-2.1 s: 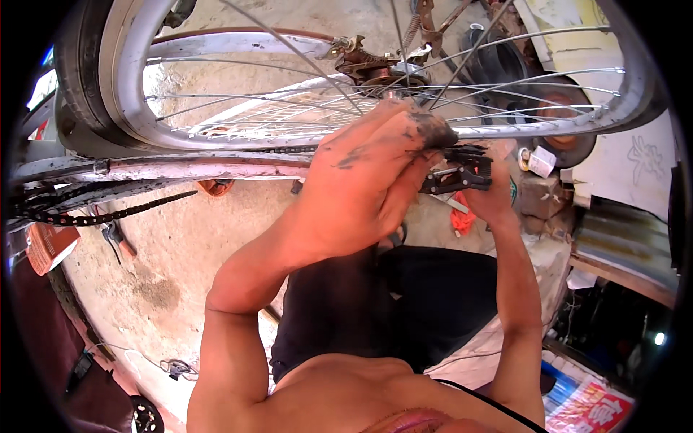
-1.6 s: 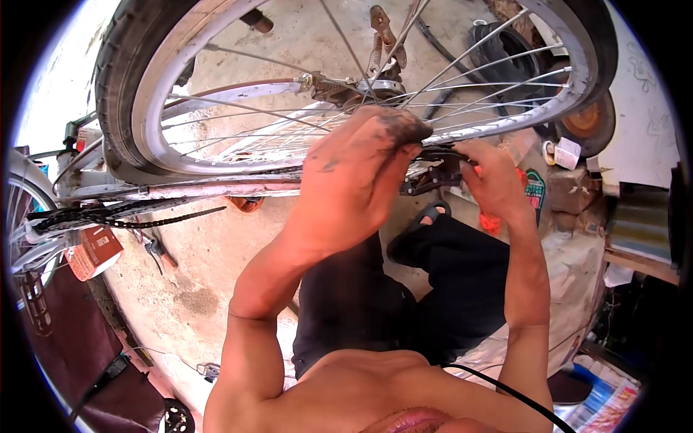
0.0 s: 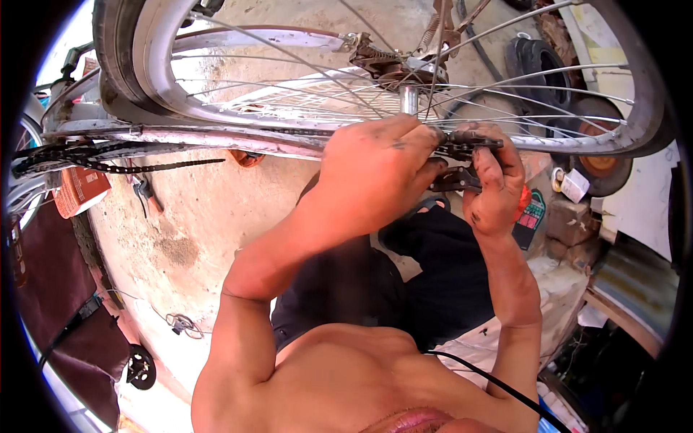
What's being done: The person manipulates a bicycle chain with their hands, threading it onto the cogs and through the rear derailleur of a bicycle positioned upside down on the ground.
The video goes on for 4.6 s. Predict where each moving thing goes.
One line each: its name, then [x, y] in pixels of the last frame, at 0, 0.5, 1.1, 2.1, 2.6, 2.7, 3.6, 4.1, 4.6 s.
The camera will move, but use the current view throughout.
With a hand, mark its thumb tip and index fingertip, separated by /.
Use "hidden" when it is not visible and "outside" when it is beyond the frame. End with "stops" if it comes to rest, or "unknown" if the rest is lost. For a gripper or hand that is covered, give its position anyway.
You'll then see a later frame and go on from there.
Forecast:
black bicycle chain: [453, 140] [464, 140] [463, 151] [194, 175] [241, 149] [251, 146] [374, 155] [411, 147] [427, 119]
left hand: [429, 159]/[430, 135] [440, 160]/[440, 140] [442, 166]/[436, 143] [190, 177]/[191, 168] [177, 166]/[208, 119] [185, 157]/[217, 111] [475, 175]/[473, 155] [466, 160]/[478, 131] [465, 129]/[467, 112]
right hand: [472, 151]/[470, 135] [480, 155]/[483, 134] [498, 164]/[497, 148] [482, 165]/[487, 145] [479, 167]/[481, 148] [479, 167]/[482, 147] [479, 168]/[481, 148] [485, 167]/[496, 144] [492, 160]/[504, 137]

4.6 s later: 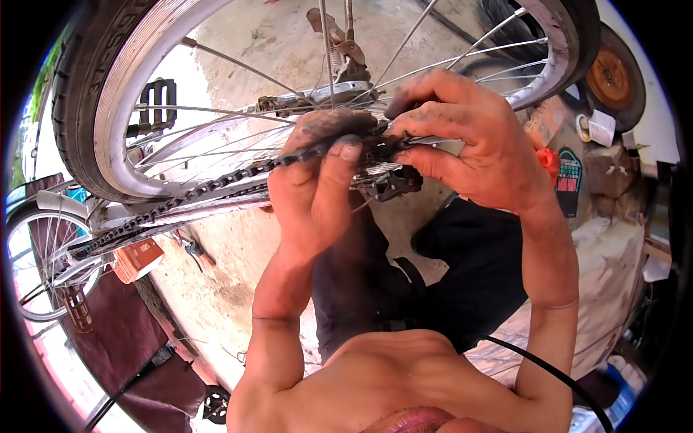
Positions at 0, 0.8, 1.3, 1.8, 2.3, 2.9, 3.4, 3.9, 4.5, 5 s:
black bicycle chain: [309, 154] [279, 162] [315, 160] [275, 170] [323, 190] [285, 216] [344, 167] [369, 129] [360, 154] [365, 153]
left hand: [351, 143]/[358, 122] [379, 158]/[381, 124] [379, 165]/[368, 130] [350, 166]/[349, 134] [308, 182]/[299, 169] [342, 220]/[341, 202] [341, 204]/[334, 176] [359, 159]/[352, 140] [327, 159]/[320, 149] [312, 165]/[295, 154]
right hand: [407, 155]/[401, 127] [410, 155]/[406, 131] [401, 151]/[396, 127] [395, 155]/[386, 133] [395, 152]/[387, 127] [386, 149]/[378, 129] [379, 165]/[368, 143] [403, 159]/[390, 121] [426, 163]/[404, 127] [428, 161]/[407, 125]

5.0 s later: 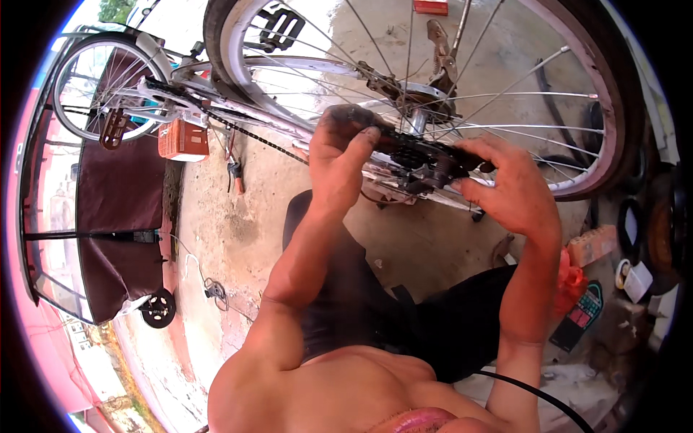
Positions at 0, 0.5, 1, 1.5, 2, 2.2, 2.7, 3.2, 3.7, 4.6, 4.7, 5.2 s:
black bicycle chain: [417, 146] [443, 159] [444, 163] [441, 162] [442, 161] [436, 158] [442, 160] [457, 170] [455, 170] [456, 172] [452, 172] [458, 175]
rear derailleur: [431, 173] [419, 171] [402, 162] [400, 162] [406, 165] [401, 165] [397, 164] [407, 169] [412, 170] stops
left hand: [371, 132]/[364, 116] [354, 127]/[351, 110] [330, 121]/[343, 101] [323, 120]/[338, 102] [327, 122]/[339, 97] [327, 126]/[344, 106] [333, 124]/[342, 105] [370, 140]/[372, 120] [398, 154]/[400, 139] [403, 161]/[414, 153] stops
right hand: [465, 183]/[463, 146] [479, 188]/[470, 167] [457, 184]/[456, 170] [466, 185]/[466, 181] [469, 191]/[466, 183] [458, 178]/[455, 159] [452, 176]/[453, 160] [474, 186]/[476, 172] [482, 185]/[479, 171] [477, 188]/[465, 172] [476, 190]/[464, 177] [481, 182]/[469, 174]

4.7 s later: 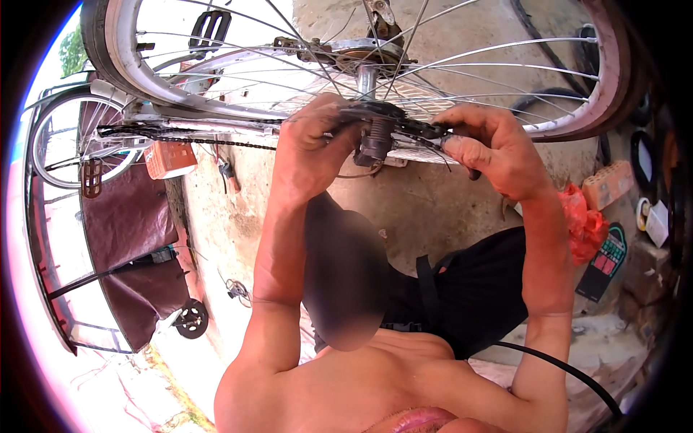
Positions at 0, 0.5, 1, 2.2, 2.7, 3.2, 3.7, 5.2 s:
black bicycle chain: [417, 128] [424, 129] [435, 127] [414, 129] [411, 130] [426, 131] [423, 130] [206, 150]
left hand: [357, 129]/[366, 116] [354, 133]/[369, 120] [356, 131]/[367, 118] [346, 120]/[354, 113] [343, 122]/[352, 108] [357, 129]/[363, 113] [359, 133]/[364, 110] [173, 131]/[178, 132]
right hand: [448, 145]/[433, 130] [452, 134]/[438, 125] [475, 134]/[461, 127] [432, 143]/[417, 128] [441, 145]/[426, 133] [470, 149]/[458, 137] [483, 152]/[473, 137] [507, 135]/[497, 125]

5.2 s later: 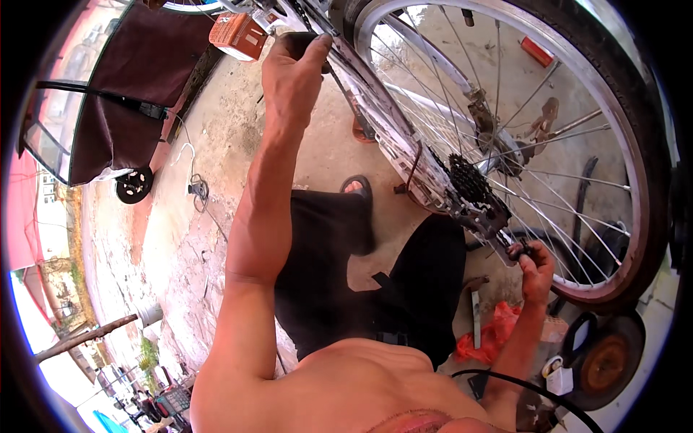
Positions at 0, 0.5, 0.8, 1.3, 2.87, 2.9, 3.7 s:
black bicycle chain: [341, 87] [369, 80] [397, 91] [417, 100] [506, 126] [508, 127] [498, 131]
left hand: [333, 44]/[328, 45] [337, 41]/[352, 46] [352, 33]/[374, 40] [462, 149]/[466, 129] [539, 143]/[551, 155] [539, 144]/[552, 155] [539, 158]/[546, 169]
right hand: [522, 258]/[522, 248] [522, 257]/[523, 247] [520, 256]/[519, 245] [517, 255]/[520, 242] [509, 251]/[520, 228] [508, 250]/[520, 225] [512, 232]/[522, 220]

